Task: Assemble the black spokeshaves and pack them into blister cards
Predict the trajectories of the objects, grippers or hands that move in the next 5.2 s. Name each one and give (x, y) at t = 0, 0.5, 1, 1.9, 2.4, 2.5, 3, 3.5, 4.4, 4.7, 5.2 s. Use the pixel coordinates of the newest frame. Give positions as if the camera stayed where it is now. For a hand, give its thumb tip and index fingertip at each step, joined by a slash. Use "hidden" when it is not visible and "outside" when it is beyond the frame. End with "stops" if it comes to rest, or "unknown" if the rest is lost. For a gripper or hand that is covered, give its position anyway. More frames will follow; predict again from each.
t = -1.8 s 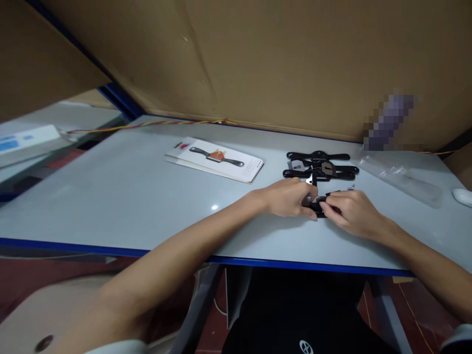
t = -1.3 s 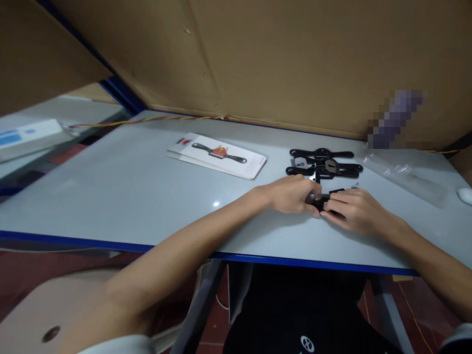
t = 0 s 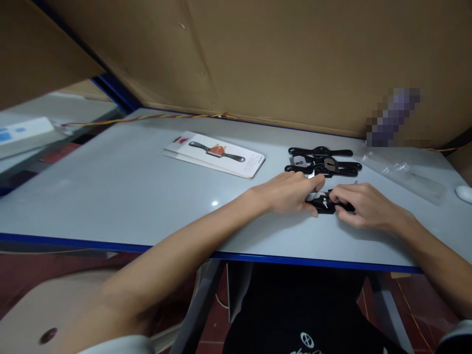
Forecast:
left hand: (314, 213)/(316, 192) (317, 197)/(304, 200) (317, 204)/(314, 201) (315, 204)/(312, 203) (314, 202)/(312, 201) (314, 202)/(311, 202) (313, 186)/(308, 190) (311, 187)/(318, 178) (310, 179)/(307, 180) (309, 169)/(313, 168) (320, 174)/(329, 170)
right hand: (339, 207)/(336, 208) (333, 205)/(325, 199) (328, 207)/(330, 212) (332, 208)/(321, 209) (324, 199)/(328, 202) (324, 199)/(331, 205) (335, 185)/(337, 192) (330, 170)/(328, 163) (322, 167)/(324, 165) (329, 171)/(322, 165) (341, 191)/(348, 191)

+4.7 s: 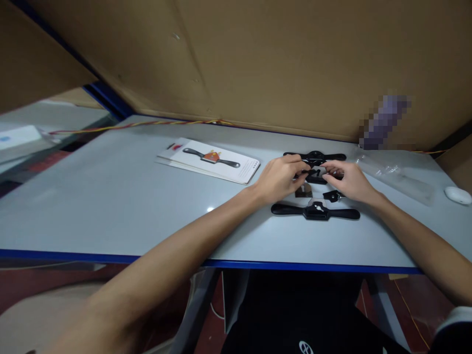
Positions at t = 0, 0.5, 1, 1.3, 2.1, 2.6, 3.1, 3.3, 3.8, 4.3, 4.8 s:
silver wing screw: (336, 195) (339, 194) (337, 187) (321, 173) (320, 176) (318, 176) (317, 174) stops
left hand: (303, 173)/(308, 172) (315, 178)/(323, 174) (310, 174)/(312, 169) (305, 178)/(305, 172) (310, 182)/(312, 167) stops
right hand: (323, 175)/(317, 169) (336, 194)/(342, 194) (337, 190)/(339, 190) (322, 177)/(323, 175) (323, 175)/(323, 177) (324, 172)/(323, 176) (324, 177)/(328, 184) (321, 178)/(323, 180) (317, 172)/(325, 182) (315, 173)/(325, 181) (323, 176)/(328, 185)

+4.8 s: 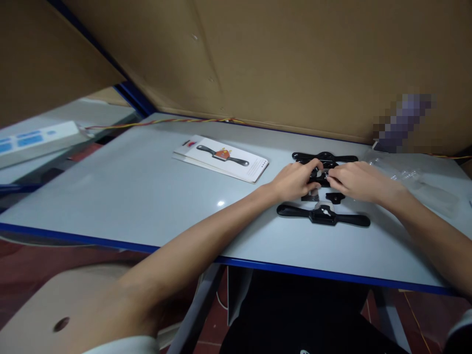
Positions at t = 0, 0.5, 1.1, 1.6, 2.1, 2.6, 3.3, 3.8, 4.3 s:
right hand: (332, 178)/(337, 188) (331, 179)/(338, 190) (328, 176)/(322, 181) (327, 173)/(327, 180) (327, 178)/(335, 186) (327, 179)/(323, 178) (328, 173)/(329, 177) (324, 172)/(324, 173) (325, 174)/(324, 172)

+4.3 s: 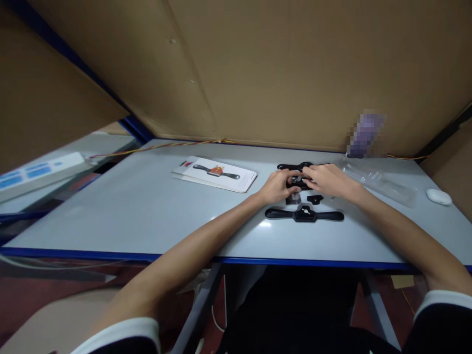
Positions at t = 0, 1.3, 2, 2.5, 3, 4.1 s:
steel spokeshave blade: (294, 199) (294, 199) (294, 199) (291, 200) (274, 195) hidden
black cap plate: (315, 199) (315, 199) (315, 199) (314, 198) (325, 183) (326, 183)
left hand: (297, 189)/(302, 177) (300, 188)/(304, 178) (298, 190)/(304, 178) (287, 207)/(297, 200) (274, 208)/(272, 194) (286, 164)/(285, 165)
right hand: (305, 181)/(305, 180) (307, 177)/(308, 184) (305, 185)/(308, 185) (318, 202)/(315, 202) (320, 189)/(335, 190) (318, 180)/(321, 178)

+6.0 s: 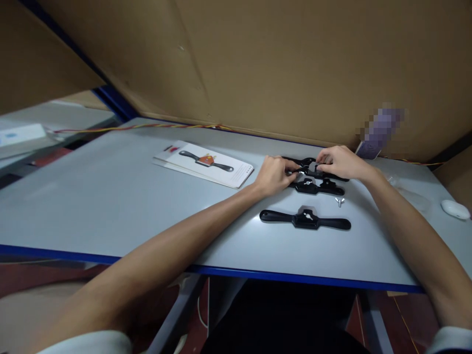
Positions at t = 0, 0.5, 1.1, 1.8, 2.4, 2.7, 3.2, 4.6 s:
black cap plate: hidden (305, 152) (312, 155) (312, 150) (317, 155) (312, 166) stops
left hand: (295, 174)/(300, 173) (306, 160)/(305, 159) (308, 156)/(311, 150) (319, 162)/(318, 150) (314, 161)/(321, 157) (306, 162)/(307, 162) (305, 174)/(308, 167) (306, 175)/(305, 171)
right hand: (318, 169)/(317, 166) (311, 164)/(305, 151) (313, 160)/(317, 158) (310, 157)/(319, 153) (315, 161)/(316, 153) (321, 171)/(321, 166) (319, 172)/(310, 168) (320, 170)/(311, 171)

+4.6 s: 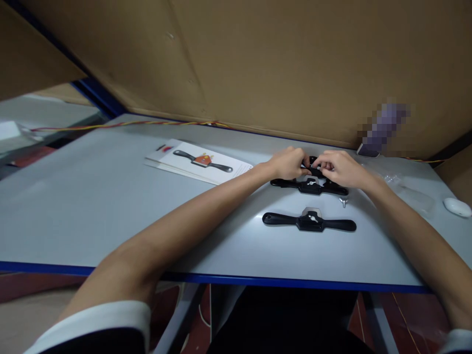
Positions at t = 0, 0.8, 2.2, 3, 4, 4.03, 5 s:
right hand: (323, 170)/(313, 170) (317, 172)/(324, 174) (321, 170)/(324, 174) (317, 173)/(312, 167) (311, 165)/(317, 171) (313, 165)/(319, 170) (335, 187)/(328, 179)

